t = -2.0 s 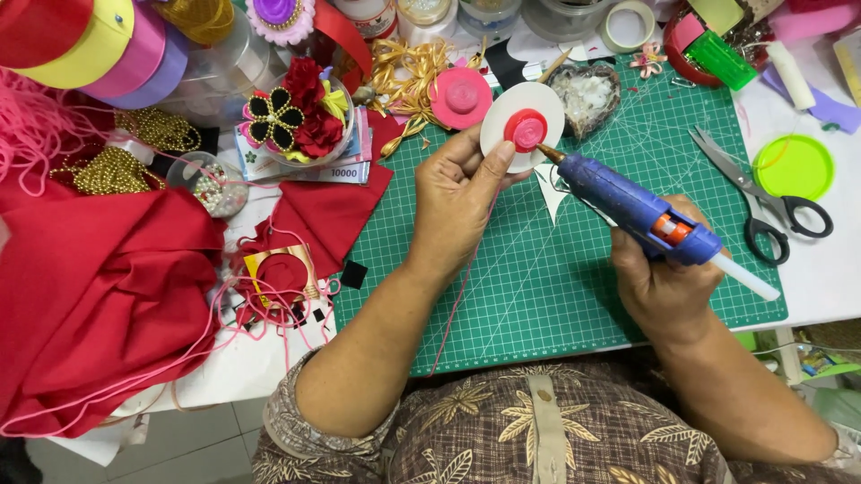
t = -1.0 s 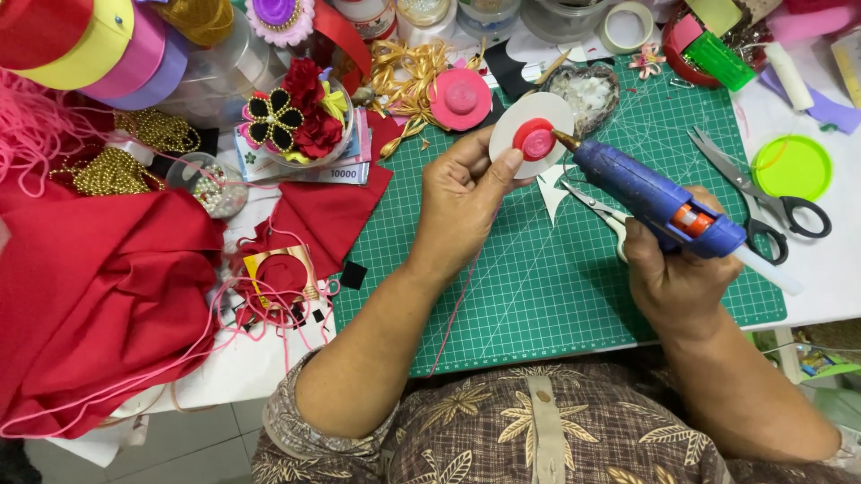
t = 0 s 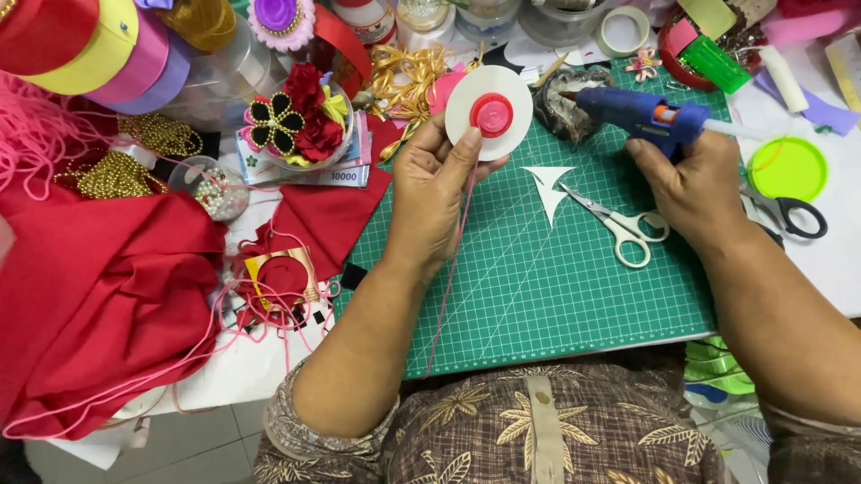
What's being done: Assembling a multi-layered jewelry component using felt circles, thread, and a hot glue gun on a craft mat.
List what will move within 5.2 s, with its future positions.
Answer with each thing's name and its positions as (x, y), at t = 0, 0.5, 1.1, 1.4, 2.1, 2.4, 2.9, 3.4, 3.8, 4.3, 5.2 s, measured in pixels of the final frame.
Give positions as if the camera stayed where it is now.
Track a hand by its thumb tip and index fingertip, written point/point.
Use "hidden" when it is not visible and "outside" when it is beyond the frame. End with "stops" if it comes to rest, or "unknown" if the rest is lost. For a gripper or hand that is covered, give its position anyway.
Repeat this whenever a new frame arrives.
white felt disc with red and pink cap: (490, 114) (491, 114) (483, 111) (477, 110) (468, 111) (471, 113) (486, 123) (503, 136) (513, 138) (522, 140) (529, 137)
thin pink cord: (455, 266) (457, 268) (454, 266) (460, 265) (535, 253) (536, 254) (541, 262) (543, 266) (547, 266) (547, 266) (536, 269)
left hand: (478, 132)/(476, 101) (482, 134)/(472, 96) (475, 125)/(463, 92) (468, 129)/(456, 100) (458, 125)/(430, 77) (462, 124)/(435, 78) (481, 133)/(442, 75) (494, 144)/(452, 74) (502, 150)/(476, 102) (502, 149)/(495, 95) (512, 157)/(499, 104)
right hand: (634, 142)/(655, 165) (595, 213)/(621, 188) (469, 215)/(468, 202) (473, 210)/(472, 206) (533, 166)/(534, 170) (527, 169)/(532, 173) (543, 153)/(549, 157) (547, 157)/(556, 158) (547, 157)/(561, 157) (547, 159)/(574, 161) (544, 156)/(550, 171)

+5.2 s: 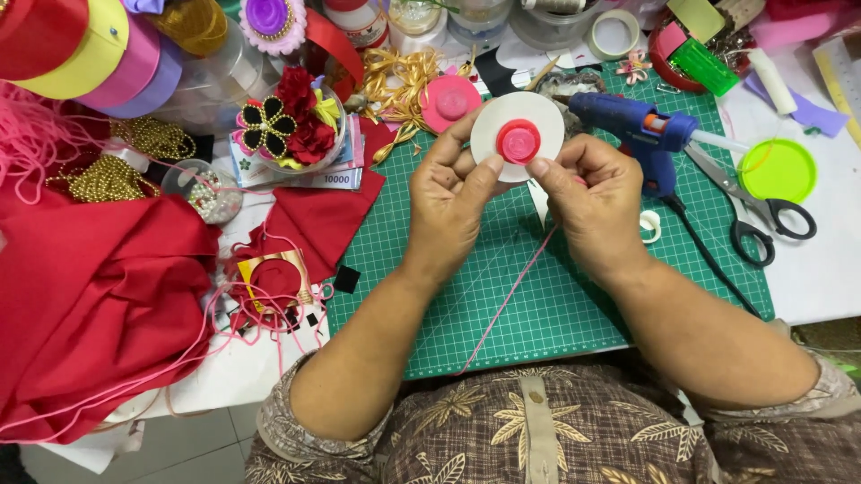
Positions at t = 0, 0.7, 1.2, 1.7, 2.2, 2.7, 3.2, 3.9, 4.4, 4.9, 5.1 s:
white felt disc with red and pink cap: (518, 138) (516, 141) (506, 141) (512, 147) (512, 147) (514, 148) (509, 148) (513, 156) (516, 155) (511, 159) (507, 162)
left hand: (502, 159)/(488, 106) (501, 159)/(487, 111) (494, 157)/(476, 97) (504, 165)/(489, 96) (506, 165)/(489, 94) (516, 174)/(493, 98) (511, 171)/(488, 95) (512, 178)/(502, 104) (509, 172)/(504, 107) (517, 175)/(502, 117) (513, 170)/(501, 121)

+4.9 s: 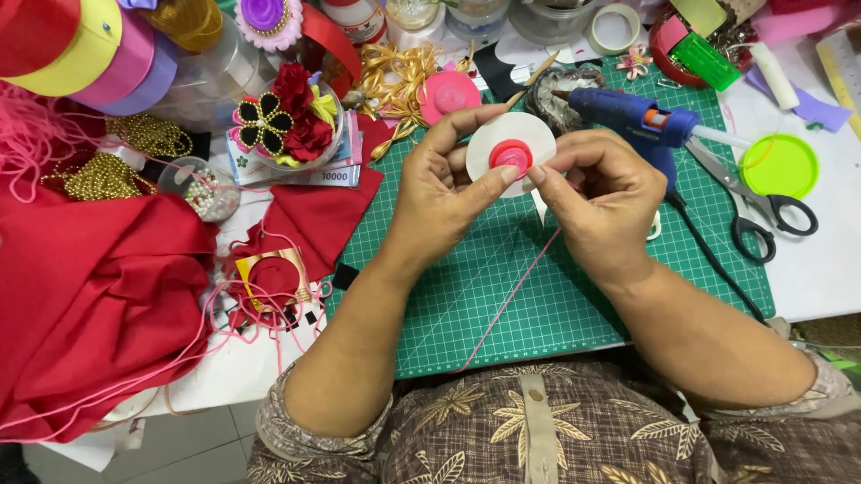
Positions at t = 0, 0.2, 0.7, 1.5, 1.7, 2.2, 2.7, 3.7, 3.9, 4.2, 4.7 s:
white felt disc with red and pink cap: (511, 156) (507, 158) (513, 155) (501, 171) (502, 174) (501, 172) (507, 165) (500, 176) (504, 174) (501, 175) (510, 168)
thin pink cord: (529, 273) (526, 274) (529, 272) (520, 288) stops
left hand: (518, 172)/(503, 113) (514, 167)/(501, 117) (521, 178)/(509, 106) (508, 186)/(511, 115) (505, 188)/(515, 114) (518, 183)/(514, 108) (518, 181)/(500, 93) (506, 186)/(519, 114) (506, 196)/(522, 119) (513, 192)/(519, 123) (520, 189)/(504, 97)

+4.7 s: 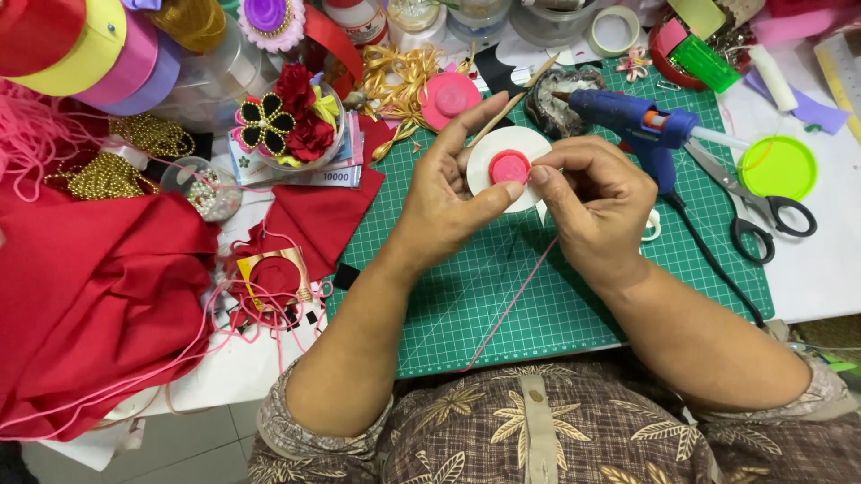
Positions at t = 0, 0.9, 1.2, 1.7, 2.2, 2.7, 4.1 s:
white felt disc with red and pink cap: (510, 169) (511, 167) (509, 165) (508, 161) (508, 159) (522, 149) (516, 156)
thin pink cord: (522, 288) (520, 296) (522, 293) (519, 301) (519, 301) (524, 295) (465, 296)
left hand: (519, 190)/(504, 99) (509, 188)/(487, 92) (512, 185)/(482, 91) (528, 191)/(475, 90) (295, 95)/(294, 81) (428, 119)/(489, 113) (530, 177)/(511, 144)
right hand: (535, 161)/(534, 163) (539, 157)/(539, 162) (536, 153)/(536, 161) (533, 157)/(532, 163) (532, 157)/(536, 161) (551, 148)/(549, 153) (540, 155)/(544, 151)

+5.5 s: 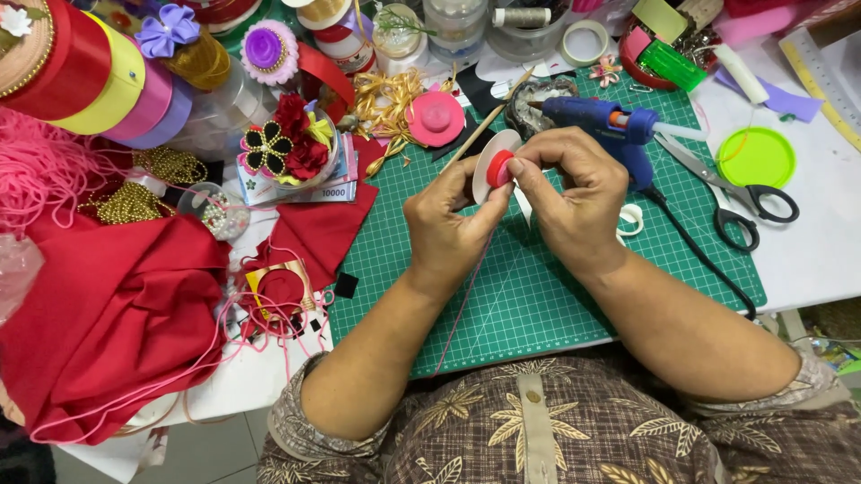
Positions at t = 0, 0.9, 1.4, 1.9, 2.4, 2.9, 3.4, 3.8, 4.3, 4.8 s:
white felt disc with red and pink cap: (498, 168) (493, 160) (501, 159) (495, 167) (486, 159) (482, 158) (497, 153) (484, 151) (487, 172) (495, 194)
small white-handled scissors: (626, 221) (626, 221) (626, 221) (626, 221) (626, 221) (626, 221) (626, 221) (626, 221) (595, 221) (619, 239)
thin pink cord: (470, 288) (458, 290) (458, 297) (461, 289) (462, 287) (456, 286) (451, 298) (446, 299) (459, 290) (460, 297)
left hand: (504, 184)/(497, 161) (494, 167)/(496, 148) (491, 175)/(498, 155) (496, 181)/(499, 159) (494, 179)/(485, 155) (490, 170)/(484, 149) (485, 166)/(493, 149) (475, 169)/(479, 148) (494, 193)/(489, 160) (501, 219)/(499, 191)
right hand: (510, 154)/(516, 159) (509, 163)/(504, 167) (513, 166)/(509, 173) (510, 164)/(506, 175) (570, 146)/(563, 164) (506, 159)/(498, 157) (508, 159)/(503, 165) (580, 153)/(574, 173) (609, 245)/(625, 220) (627, 252)/(656, 252)

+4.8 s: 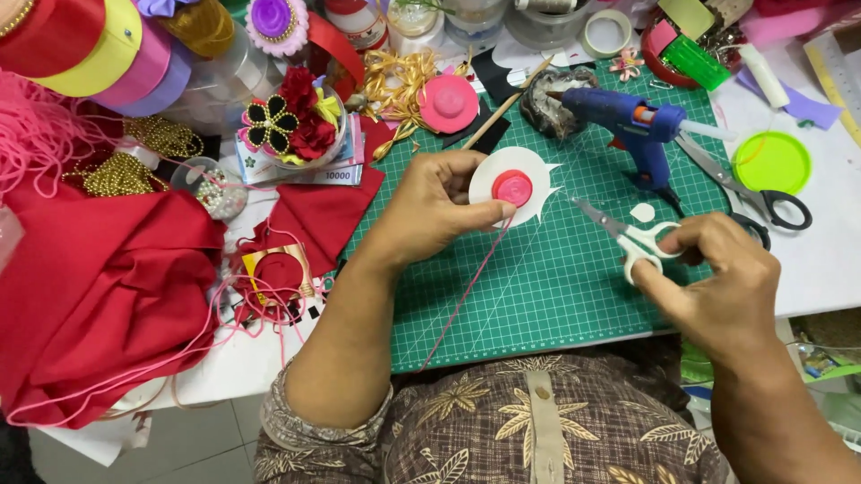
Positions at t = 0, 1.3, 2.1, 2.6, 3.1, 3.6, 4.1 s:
white felt disc with red and pink cap: (510, 187) (512, 200) (509, 199) (496, 157) (511, 156) (504, 163) (511, 163)
small white-handled scissors: (630, 239) (584, 233) (585, 231) (593, 243) (557, 230) stops
left hand: (515, 214)/(514, 184) (519, 225)/(519, 209) (515, 225)/(514, 210) (502, 180)/(497, 144) (523, 184)/(508, 150) (513, 189)/(504, 152) (488, 162)/(473, 107)
right hand: (637, 254)/(666, 255) (594, 253)/(631, 251) (595, 249)/(629, 251) (612, 264)/(628, 247) (524, 186)/(525, 149) (503, 179)/(509, 168) (514, 175)/(519, 156)

